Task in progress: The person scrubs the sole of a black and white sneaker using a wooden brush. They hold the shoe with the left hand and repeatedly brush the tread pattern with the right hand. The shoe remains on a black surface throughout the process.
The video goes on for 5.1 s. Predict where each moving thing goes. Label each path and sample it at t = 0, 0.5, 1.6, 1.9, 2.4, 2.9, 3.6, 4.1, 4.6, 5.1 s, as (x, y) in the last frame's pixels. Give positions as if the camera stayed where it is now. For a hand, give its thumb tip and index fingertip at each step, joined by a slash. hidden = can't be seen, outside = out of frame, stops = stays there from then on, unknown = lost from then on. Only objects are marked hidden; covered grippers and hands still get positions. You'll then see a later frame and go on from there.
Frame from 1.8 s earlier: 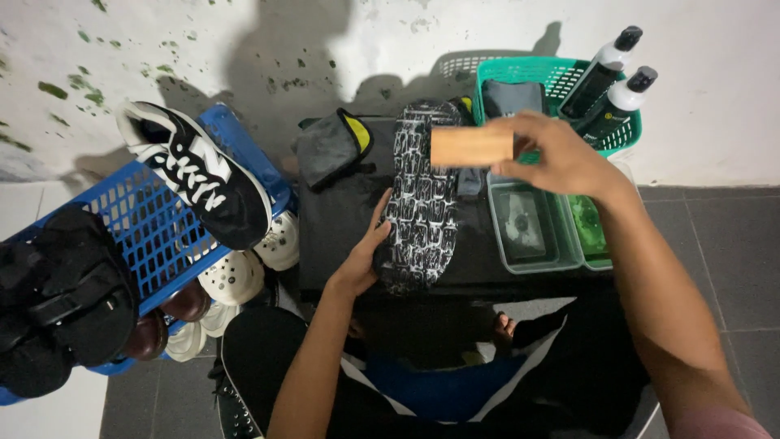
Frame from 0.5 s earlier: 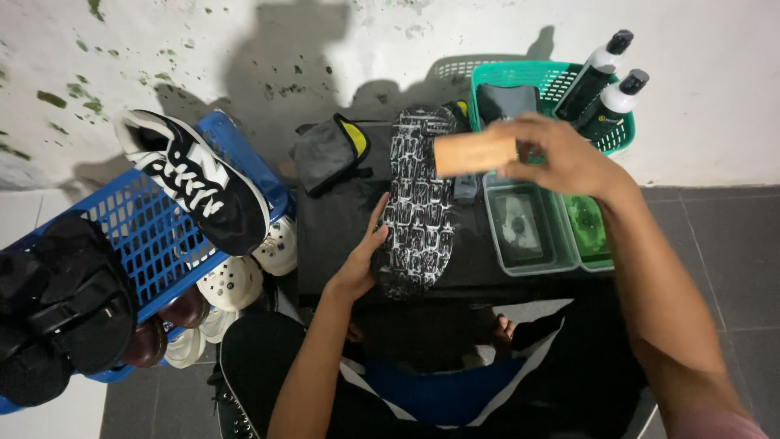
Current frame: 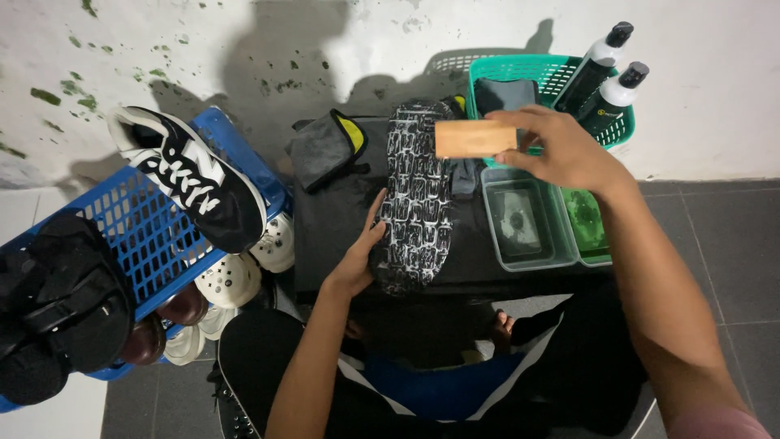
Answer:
wooden scrub brush: (477, 138) (477, 155) (455, 123) (448, 123) (461, 120) (460, 123) (455, 139) (453, 135) (466, 125) (464, 138)
left hand: (397, 234)/(393, 192) (396, 233)/(392, 193) (396, 235)/(393, 194) (399, 238)/(395, 195) (399, 236)/(395, 193) (395, 235)/(390, 195) (383, 222)/(382, 193) (396, 234)/(391, 192) stops
right hand: (502, 158)/(483, 118) (504, 165)/(481, 123) (469, 152)/(475, 111) (462, 149)/(474, 113) (477, 144)/(491, 108) (481, 143)/(486, 109) (476, 161)/(478, 125) (474, 154)/(479, 123) (489, 149)/(498, 114) (490, 156)/(495, 118)

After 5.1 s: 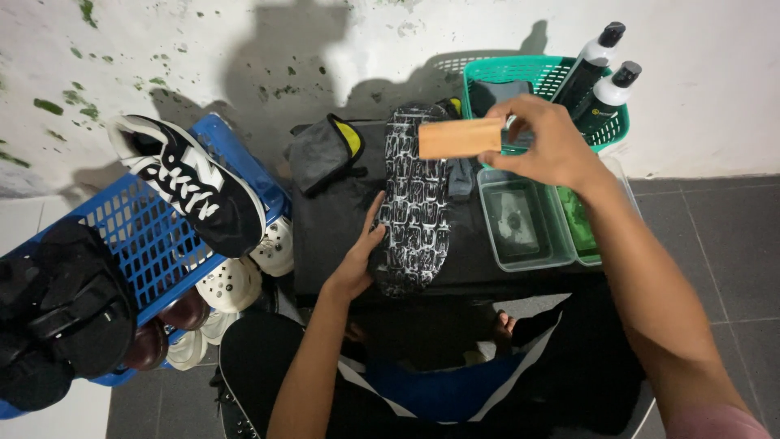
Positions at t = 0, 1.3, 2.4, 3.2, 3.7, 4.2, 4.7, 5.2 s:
wooden scrub brush: (461, 138) (450, 152) (441, 149) (432, 125) (436, 127) (427, 129) (440, 119) (450, 133)
left hand: (396, 234)/(391, 193) (388, 233)/(381, 197) (385, 227)/(379, 193) (395, 227)/(386, 189) (398, 229)/(390, 188) (389, 215)/(379, 177) stops
right hand: (487, 155)/(491, 118) (476, 167)/(474, 127) (466, 171)/(473, 133) (437, 154)/(436, 111) (443, 151)/(436, 110) (429, 159)/(442, 135) (448, 145)/(454, 127) (460, 170)/(449, 119)

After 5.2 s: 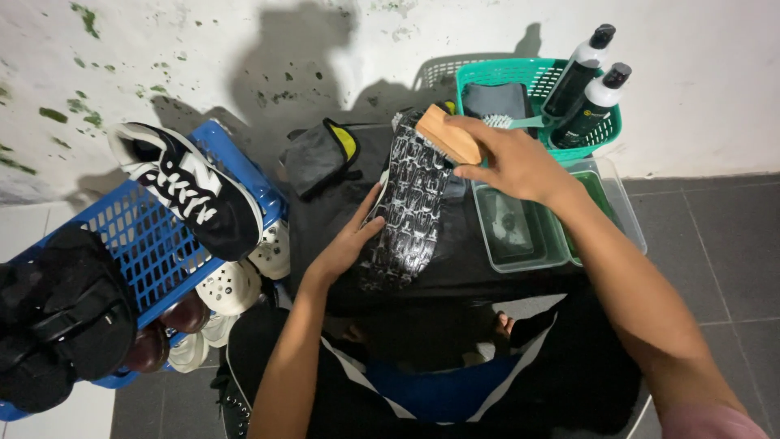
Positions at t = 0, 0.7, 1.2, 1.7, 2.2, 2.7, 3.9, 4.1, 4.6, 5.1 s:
wooden scrub brush: (448, 135) (464, 152) (443, 182) (410, 211) (395, 229) (385, 259) (428, 208) (428, 199) (444, 178) (513, 187)
left hand: (386, 218)/(381, 182) (375, 208)/(379, 181) (373, 203)/(378, 177) (372, 205)/(377, 180) (364, 202)/(374, 183) (370, 204)/(379, 185) (383, 211)/(382, 186) (380, 211)/(380, 187) (384, 211)/(381, 186) (374, 208)/(379, 189)
right hand: (459, 172)/(448, 121) (489, 178)/(454, 135) (465, 205)/(438, 175) (431, 223)/(405, 194) (417, 240)/(391, 219) (406, 270)/(392, 262) (450, 220)/(428, 190) (443, 224)/(435, 190) (468, 197)/(456, 160) (535, 214)/(521, 174)

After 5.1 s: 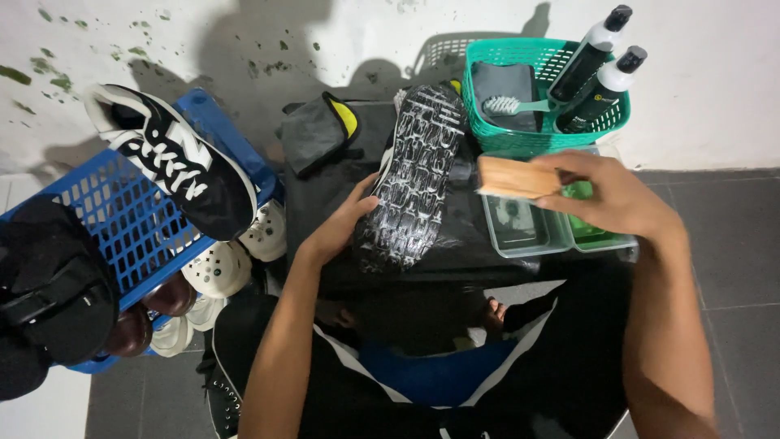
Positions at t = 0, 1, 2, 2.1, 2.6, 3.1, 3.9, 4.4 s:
wooden scrub brush: (520, 178) (623, 185) (641, 175) (637, 175) (498, 160) (442, 228) (468, 220) (476, 209)
left hand: (377, 195)/(380, 175) (385, 197)/(389, 177) (386, 202)/(391, 180) (386, 201)/(389, 179) (387, 209)/(387, 179) stops
right hand: (541, 206)/(528, 165) (633, 205)/(647, 172) (655, 190)/(666, 177) (658, 186)/(655, 181) (516, 181)/(512, 143) (467, 233)/(444, 217) (495, 232)/(470, 197) (503, 221)/(481, 181)

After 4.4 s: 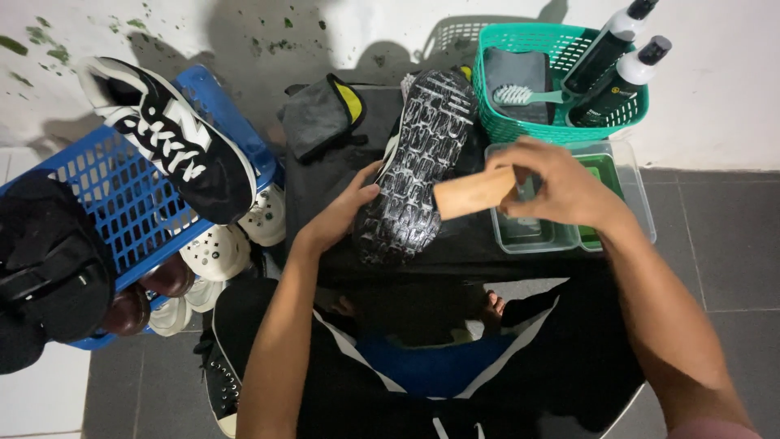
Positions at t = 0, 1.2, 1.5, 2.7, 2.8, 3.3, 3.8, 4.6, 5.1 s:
wooden scrub brush: (475, 193) (443, 219) (430, 227) (387, 246) (384, 244) (400, 202) (393, 237) (397, 230) (399, 212)
black and white sneaker with soapy tread: (419, 167) (402, 146) (394, 146) (406, 145) stops
left hand: (381, 188)/(383, 162) (369, 175)/(374, 140) (371, 173)/(371, 137) (389, 176)/(383, 136) (384, 174)/(378, 136) (377, 176)/(372, 140) (377, 176)/(372, 139) stops
right hand: (503, 206)/(482, 164) (470, 225)/(447, 195) (453, 226)/(431, 211) (409, 248)/(403, 242) (409, 246)/(402, 237) (426, 208)/(413, 181) (415, 236)/(396, 229) (422, 235)/(398, 224) (426, 215)/(406, 204)

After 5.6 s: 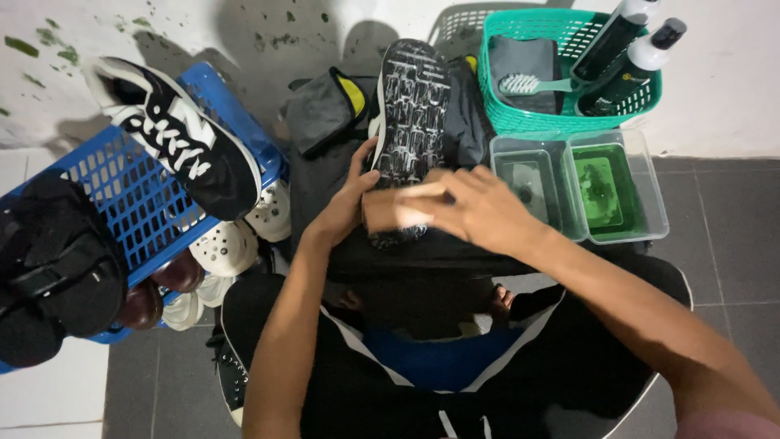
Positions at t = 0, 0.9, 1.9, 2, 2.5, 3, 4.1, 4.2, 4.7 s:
wooden scrub brush: (403, 207) (420, 218) (430, 192) (422, 198) (441, 168) (422, 224) (422, 243) (420, 244) (428, 212)
right hand: (428, 220)/(406, 203) (439, 225)/(419, 200) (447, 206)/(435, 184) (445, 206)/(416, 177) (453, 194)/(441, 170) (445, 216)/(442, 207) (442, 239)/(412, 246) (443, 240)/(413, 248) (459, 213)/(423, 199)

